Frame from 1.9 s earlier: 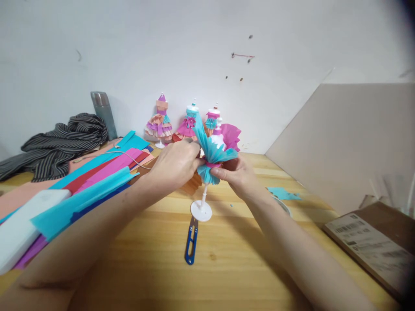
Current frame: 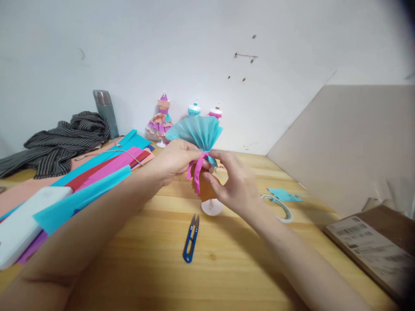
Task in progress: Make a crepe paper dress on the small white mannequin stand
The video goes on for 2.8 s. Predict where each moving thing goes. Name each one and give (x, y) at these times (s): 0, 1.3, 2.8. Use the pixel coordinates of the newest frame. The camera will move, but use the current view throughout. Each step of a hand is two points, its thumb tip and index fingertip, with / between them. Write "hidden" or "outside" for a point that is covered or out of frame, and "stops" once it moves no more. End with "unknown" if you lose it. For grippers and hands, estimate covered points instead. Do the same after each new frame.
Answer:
white mannequin stand with crepe paper dress: (204, 157) (214, 164) (213, 158)
narrow pink crepe paper strip: (198, 168) (236, 151) (230, 151)
left hand: (208, 157)/(208, 166) (217, 166)/(218, 178) (213, 154)/(210, 159)
right hand: (207, 171)/(207, 157) (230, 154)/(229, 155) (237, 146)/(238, 151)

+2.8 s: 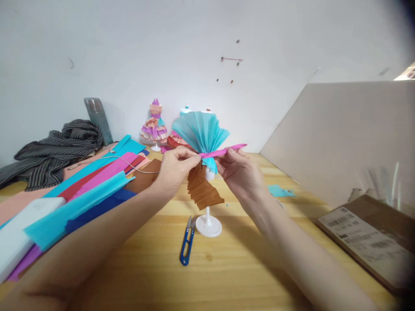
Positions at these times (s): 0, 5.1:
narrow pink crepe paper strip: (219, 153) (226, 179)
left hand: (203, 157)/(200, 162) (213, 174)/(212, 168)
right hand: (225, 147)/(227, 152) (248, 143)/(227, 148)

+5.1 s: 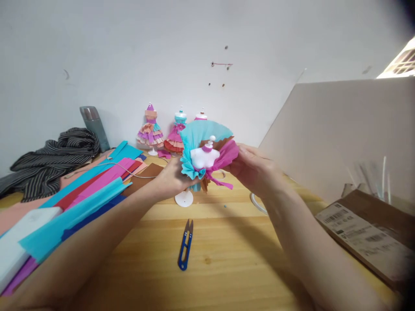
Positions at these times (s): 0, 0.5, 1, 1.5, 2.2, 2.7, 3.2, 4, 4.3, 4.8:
white mannequin stand with crepe paper dress: (202, 166) (196, 161) (194, 160) (193, 159) (197, 162) (196, 160) (190, 160) (177, 166) (175, 170) (187, 164)
narrow pink crepe paper strip: (219, 181) (209, 170) (204, 166) (204, 165) (208, 164) (205, 163) (200, 163) (182, 166) (179, 174) (194, 166)
left hand: (207, 177)/(205, 171) (208, 169)/(204, 170) (205, 166)/(201, 162) (204, 164)/(200, 160) (206, 169)/(202, 166) (206, 168)/(202, 162) (199, 166)/(198, 155) (171, 158)/(187, 157) (168, 161)/(190, 165) (187, 160)/(194, 154)
right hand: (236, 146)/(218, 151) (216, 165)/(202, 149) (208, 163)/(199, 146) (205, 164)/(207, 169) (203, 161)/(209, 167) (202, 161)/(206, 162) (207, 158)/(210, 162) (197, 168)/(190, 167) (194, 175)/(188, 178) (209, 161)/(202, 164)

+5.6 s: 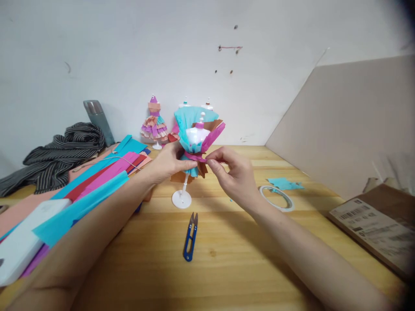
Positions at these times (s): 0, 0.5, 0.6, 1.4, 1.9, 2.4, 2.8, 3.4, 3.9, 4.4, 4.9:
left hand: (202, 162)/(201, 152) (202, 161)/(199, 150) (200, 161)/(198, 149) (196, 158)/(189, 153) (201, 156)/(187, 156) (198, 156)/(187, 156) (198, 156)/(187, 156) (195, 157)/(187, 156) (196, 157)/(188, 157) (193, 164)/(190, 159) (194, 161)/(190, 158)
right hand: (211, 159)/(208, 167) (204, 168)/(194, 165) (205, 166)/(195, 165) (206, 163)/(195, 164) (207, 155)/(205, 160) (204, 155)/(196, 156) (203, 157)/(198, 157) (201, 159)/(193, 154) (205, 157)/(192, 155) (200, 157)/(195, 158) (204, 159)/(198, 160)

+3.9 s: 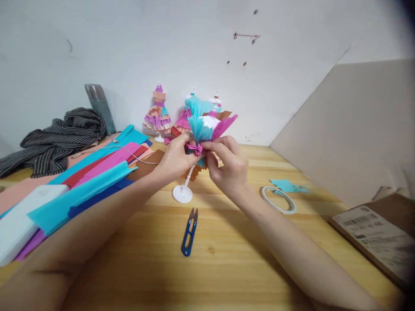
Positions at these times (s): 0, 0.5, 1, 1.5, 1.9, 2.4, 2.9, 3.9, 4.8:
left hand: (201, 151)/(193, 150) (198, 157)/(196, 152) (199, 155)/(195, 151) (198, 155)/(195, 150) (202, 154)/(195, 150) (201, 154)/(193, 150) (197, 155)/(193, 152) (197, 138)/(190, 149) (191, 132)/(186, 143)
right hand: (212, 151)/(199, 148) (206, 151)/(202, 151) (211, 153)/(205, 153) (207, 153)/(206, 158) (210, 153)/(203, 153) (207, 153)/(200, 150) (205, 154)/(199, 146) (208, 156)/(199, 147) (207, 158)/(199, 148)

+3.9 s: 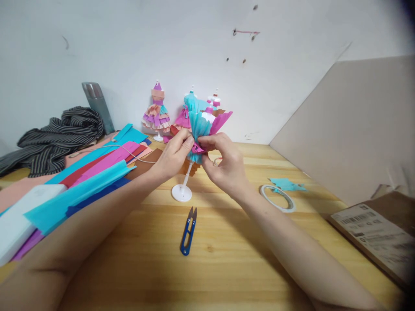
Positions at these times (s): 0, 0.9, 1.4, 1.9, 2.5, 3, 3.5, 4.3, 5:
white mannequin stand with crepe paper dress: (200, 139) (195, 140) (192, 138) (191, 137) (195, 141) (200, 139) (196, 138) stops
narrow pink crepe paper strip: (198, 149) (196, 146) (196, 144) (193, 140) (196, 145) (201, 144) (197, 143) stops
left hand: (195, 136)/(188, 148) (189, 131)/(185, 142) (182, 127)/(187, 133) unknown
right hand: (207, 155)/(197, 145) (205, 157)/(198, 147) (209, 157)/(207, 148) (216, 157)/(209, 156) (201, 150)/(207, 154) (201, 148)/(213, 155) stops

